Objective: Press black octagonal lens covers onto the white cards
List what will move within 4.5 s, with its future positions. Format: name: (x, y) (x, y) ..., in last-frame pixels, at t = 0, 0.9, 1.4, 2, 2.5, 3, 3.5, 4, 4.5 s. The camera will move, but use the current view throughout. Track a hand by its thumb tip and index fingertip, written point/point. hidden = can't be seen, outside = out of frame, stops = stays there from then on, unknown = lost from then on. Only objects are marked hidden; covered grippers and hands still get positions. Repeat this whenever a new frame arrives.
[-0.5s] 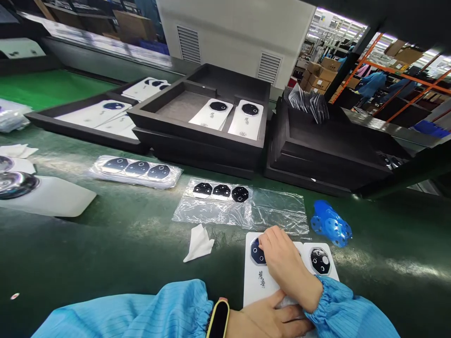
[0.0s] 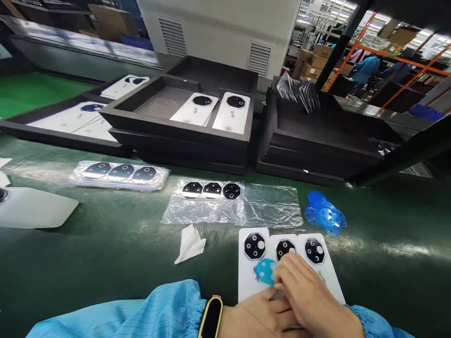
white cleaning wipe: (190, 243) (190, 243) (180, 256) (219, 241) (240, 240) (257, 239) (272, 238) (268, 238) hidden
right hand: (284, 272)/(280, 288) (250, 221)/(244, 223) (169, 264)/(172, 267) (215, 239)/(213, 247) (262, 256)/(251, 260) (257, 254)/(247, 254) (252, 255)/(247, 256) (252, 254)/(246, 257) (244, 243)/(238, 247)

